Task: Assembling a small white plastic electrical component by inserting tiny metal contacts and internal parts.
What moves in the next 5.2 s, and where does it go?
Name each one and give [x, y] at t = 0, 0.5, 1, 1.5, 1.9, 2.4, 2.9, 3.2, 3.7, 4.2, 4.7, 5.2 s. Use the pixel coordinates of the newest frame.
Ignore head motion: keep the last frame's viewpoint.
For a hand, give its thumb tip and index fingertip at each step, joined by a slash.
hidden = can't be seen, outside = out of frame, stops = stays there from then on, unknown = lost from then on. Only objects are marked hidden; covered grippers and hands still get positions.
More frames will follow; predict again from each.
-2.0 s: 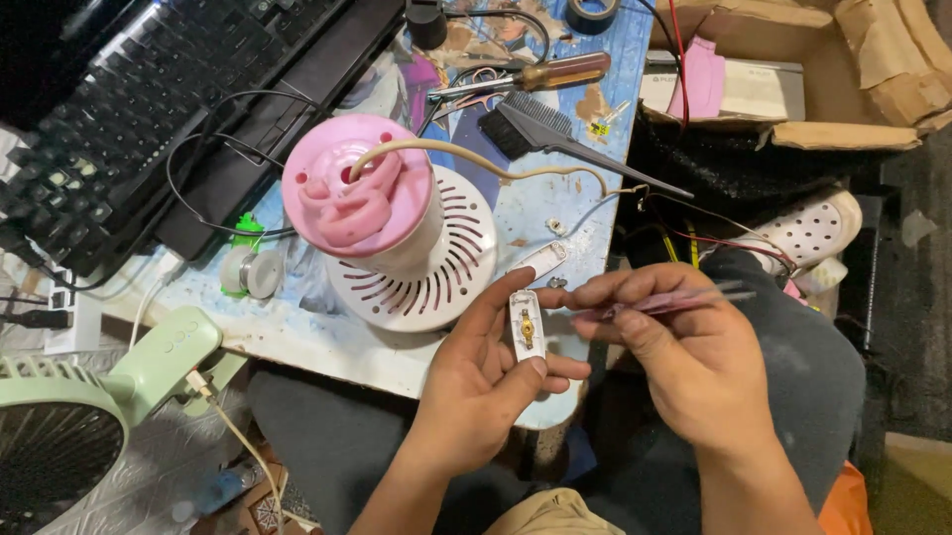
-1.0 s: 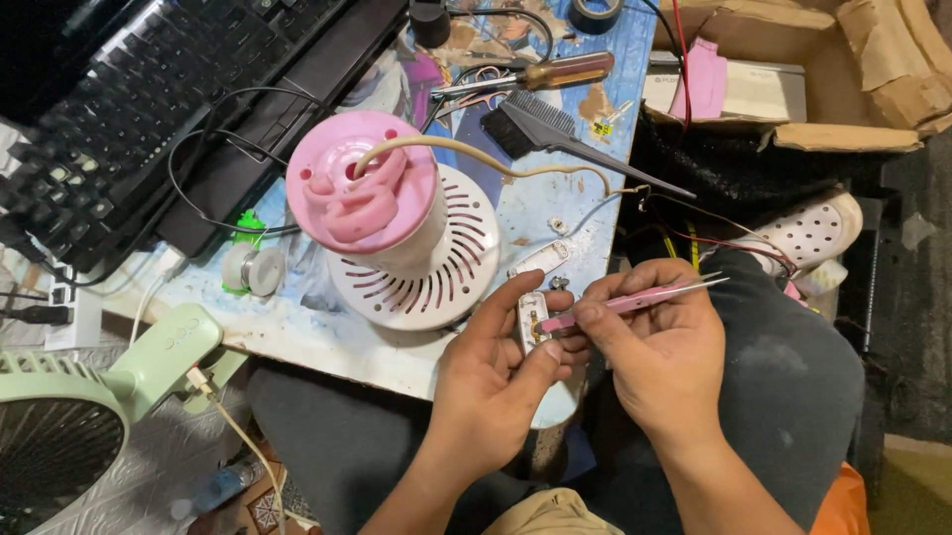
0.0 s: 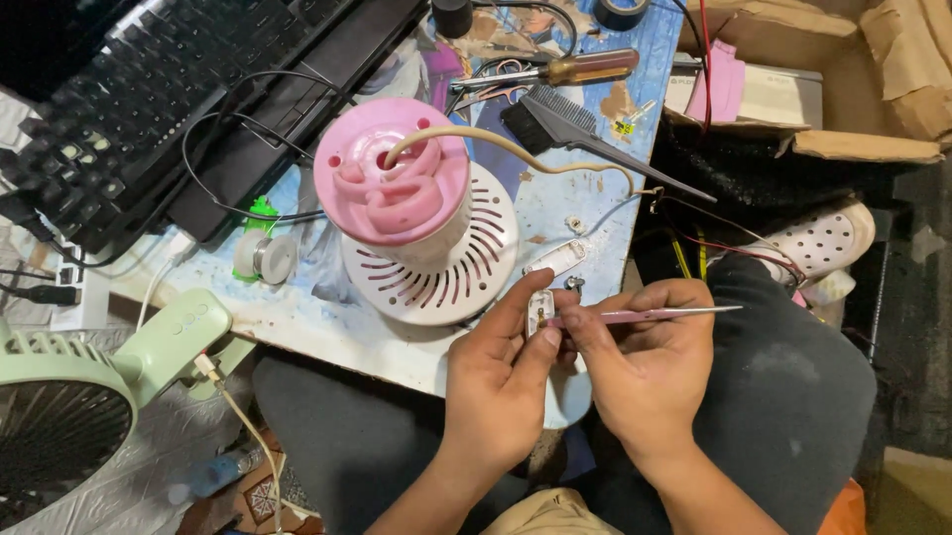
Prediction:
pink tweezers: [643, 315] [643, 322] [643, 313] [666, 294] [656, 310] [640, 310] [641, 311] [647, 301] [675, 285] [611, 343] [604, 342] [599, 339]
right hand: [573, 311]/[640, 308] [575, 312]/[616, 311] [574, 304]/[609, 307] [624, 286]/[641, 290] [584, 311]/[628, 305] [569, 305]/[610, 312] [568, 302]/[608, 313] [582, 297]/[618, 303] [659, 320]/[664, 264] [625, 360]/[612, 339] [617, 353]/[604, 342] [616, 351]/[604, 339]

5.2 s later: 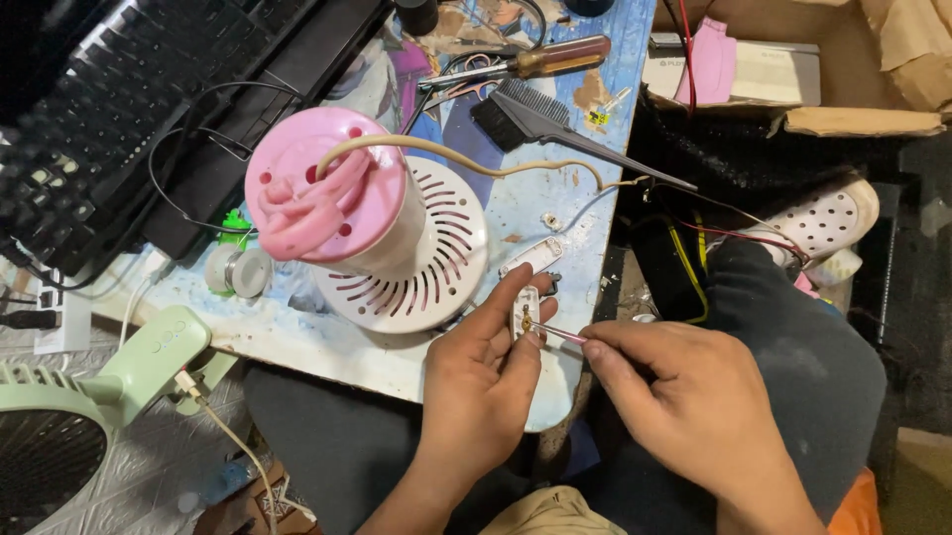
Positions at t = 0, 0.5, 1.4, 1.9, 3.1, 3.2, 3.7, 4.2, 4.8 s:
white plastic switch housing: [525, 317] [522, 316] [491, 341] stops
pink tweezers: [577, 339] [576, 340] [578, 329] [574, 324] [557, 308] [556, 308] [565, 312] [552, 306] [542, 301]
left hand: [536, 338]/[531, 274] [536, 337]/[529, 273] [527, 310]/[541, 307] [532, 316]/[539, 309] [532, 307]/[541, 314] [531, 307]/[542, 315] [538, 311]/[547, 307] [543, 313]/[550, 317] [538, 308]/[547, 317]
right hand: [594, 351]/[583, 339] [594, 349]/[581, 340] [597, 339]/[582, 328] [589, 338]/[580, 318] [594, 316]/[568, 315] [600, 317]/[566, 313] [579, 323]/[563, 308] [574, 320]/[556, 307] [587, 316]/[550, 301]

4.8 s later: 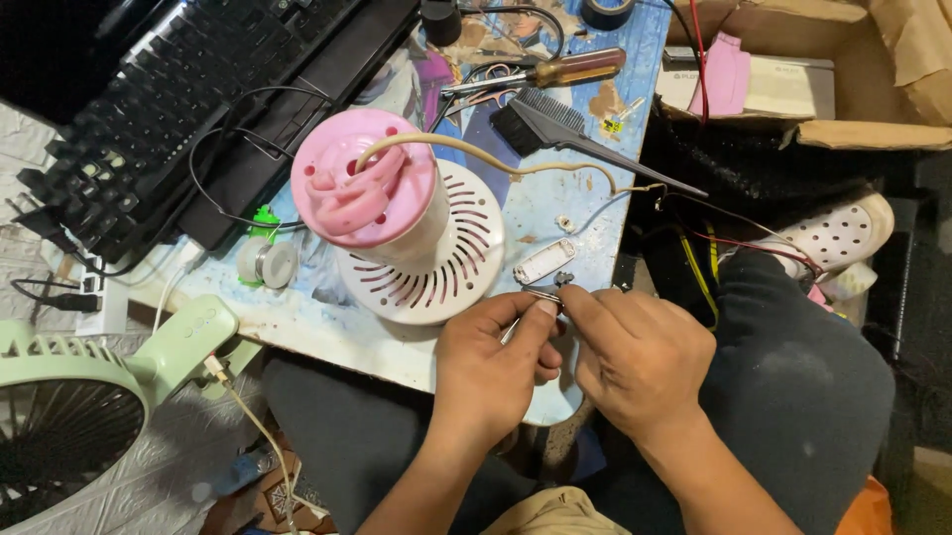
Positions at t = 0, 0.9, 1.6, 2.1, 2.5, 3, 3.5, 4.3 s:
white plastic switch housing: [509, 331] [527, 340] [513, 332] [505, 330] [508, 330] [507, 333] [507, 332] [521, 352]
pink tweezers: [555, 297] [617, 300] [623, 299] [587, 296] [570, 313] [557, 310] [555, 307] [627, 319]
left hand: [551, 304]/[559, 314] [570, 319]/[580, 327] [553, 313]/[552, 316] [542, 306]/[549, 304] [541, 304]/[547, 307] [541, 306]/[543, 315] [540, 304]/[540, 312] [556, 325]/[564, 316]
right hand: [597, 313]/[562, 297] [577, 311]/[586, 275] [579, 319]/[603, 269] [594, 306]/[577, 276] [577, 325]/[570, 309] [568, 325]/[558, 309] [567, 322]/[558, 311] [582, 326]/[579, 314]

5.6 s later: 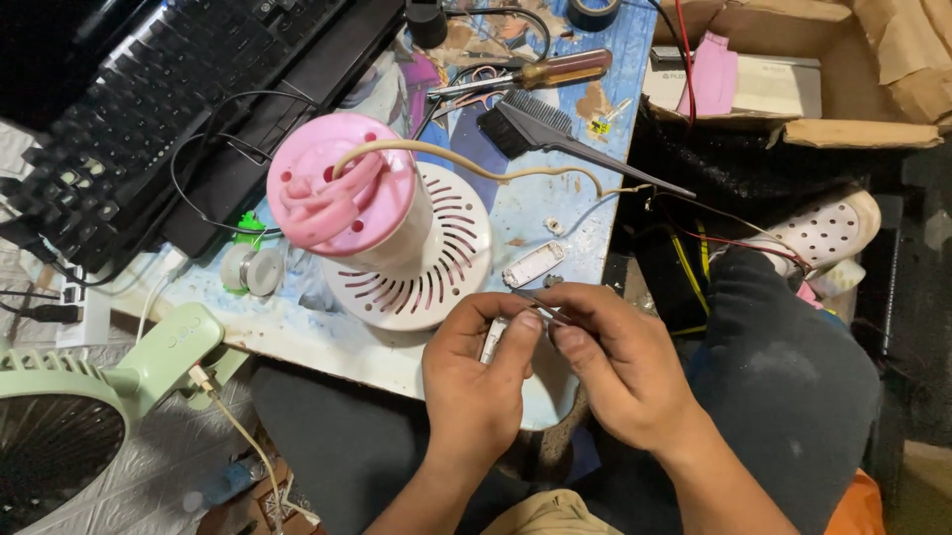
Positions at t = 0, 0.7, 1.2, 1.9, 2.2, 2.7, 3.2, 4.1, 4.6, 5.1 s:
white plastic switch housing: [492, 339] [494, 338] [491, 340] [501, 346] [507, 358] [510, 362] [511, 362] [496, 348] [506, 348] [516, 349]
pink tweezers: [552, 317] [544, 312] [533, 303] [609, 312] [630, 319] [634, 322] [620, 305] [559, 314] stops
tiny brass contact: hidden hidden hidden hidden [555, 316] [561, 321] [558, 325] [534, 317] hidden hidden
left hand: [527, 317]/[527, 315] [530, 316]/[524, 317] [526, 313]/[520, 319] [532, 317]/[534, 316] [544, 325]/[552, 324] [554, 330]/[555, 328] [551, 330]/[552, 330] [529, 325]/[530, 321] [539, 321]/[543, 300] [546, 322]/[547, 313]
right hand: [565, 329]/[544, 293] [560, 324]/[546, 307] [556, 322]/[540, 311] [571, 316]/[569, 294] [565, 322]/[565, 310] [570, 322]/[568, 312] [601, 324]/[577, 291] [574, 321]/[557, 310] [587, 318]/[563, 310] [606, 326]/[563, 310]

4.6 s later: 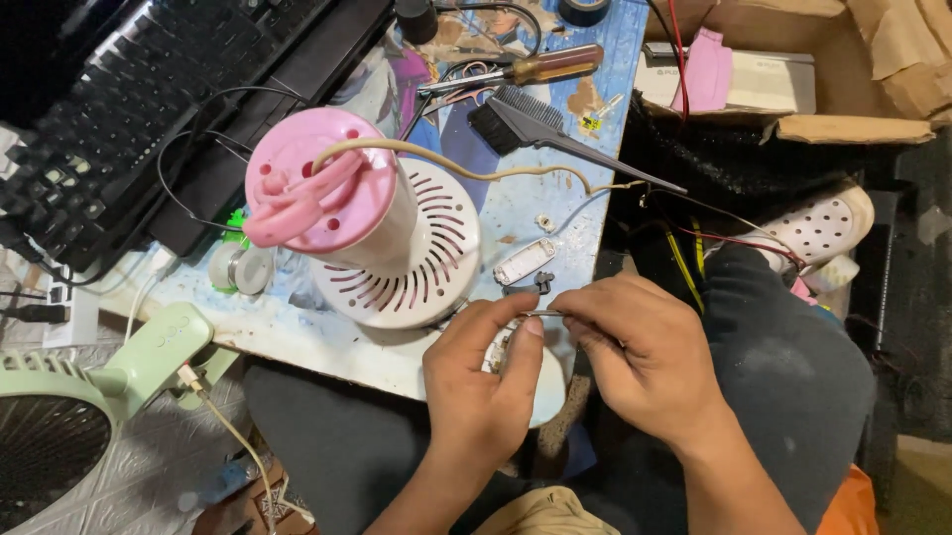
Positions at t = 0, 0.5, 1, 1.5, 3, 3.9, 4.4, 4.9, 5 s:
pink tweezers: [555, 314] [549, 310] [545, 315] [543, 312] [587, 309] [579, 310] [580, 310] [573, 301] [564, 307]
left hand: [532, 322]/[535, 301] [538, 323]/[539, 314] [534, 322]/[537, 334] [524, 322]/[540, 316] [539, 335]/[540, 328] [526, 330]/[534, 324] [531, 330]/[530, 310] stops
right hand: [580, 319]/[556, 311] [599, 326]/[555, 311] [589, 329]/[551, 312] [590, 342]/[543, 308] [561, 321]/[558, 313] [555, 320]/[553, 320] [558, 319]/[548, 317] [589, 311]/[555, 283] [576, 321]/[553, 297]

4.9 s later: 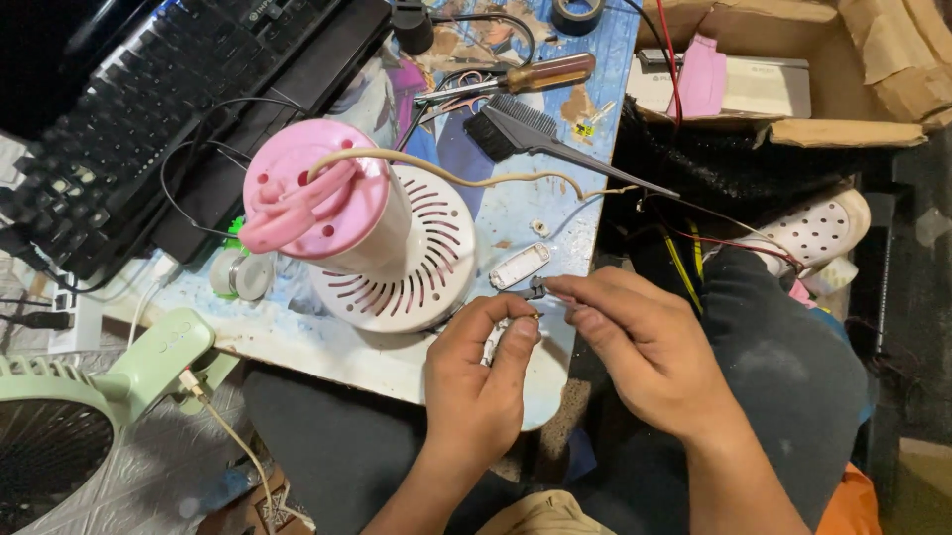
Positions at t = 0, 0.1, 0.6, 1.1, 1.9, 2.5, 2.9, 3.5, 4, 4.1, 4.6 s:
white plastic switch housing: [494, 340] [494, 341] [494, 341] [489, 344] [483, 342] [496, 346] [491, 361] [499, 371] [507, 367] stops
pink tweezers: [568, 302] [559, 308] [556, 317] [546, 325] [586, 306] [596, 311] [595, 312] [567, 317] [576, 309] [571, 300] [607, 317]
tiny brass contact: [536, 319] [535, 318] [533, 317] [530, 324] [526, 320] [553, 335] hidden hidden hidden hidden [532, 310]
left hand: [525, 322]/[532, 315] [523, 322]/[529, 317] [523, 322]/[527, 315] [514, 323]/[525, 324] [516, 323]/[524, 320] [528, 333]/[542, 314] [477, 355]/[503, 294] [480, 360]/[508, 303] [490, 376]/[500, 303] [491, 378]/[499, 304] [504, 390]/[485, 311]
right hand: [584, 312]/[550, 284] [571, 322]/[549, 298] [564, 322]/[553, 313] [554, 334]/[542, 323] [572, 325]/[555, 295] [565, 324]/[570, 336] [567, 318]/[565, 331] [546, 324]/[536, 316] [556, 319]/[542, 290] [580, 316]/[553, 285] [639, 355]/[623, 346]

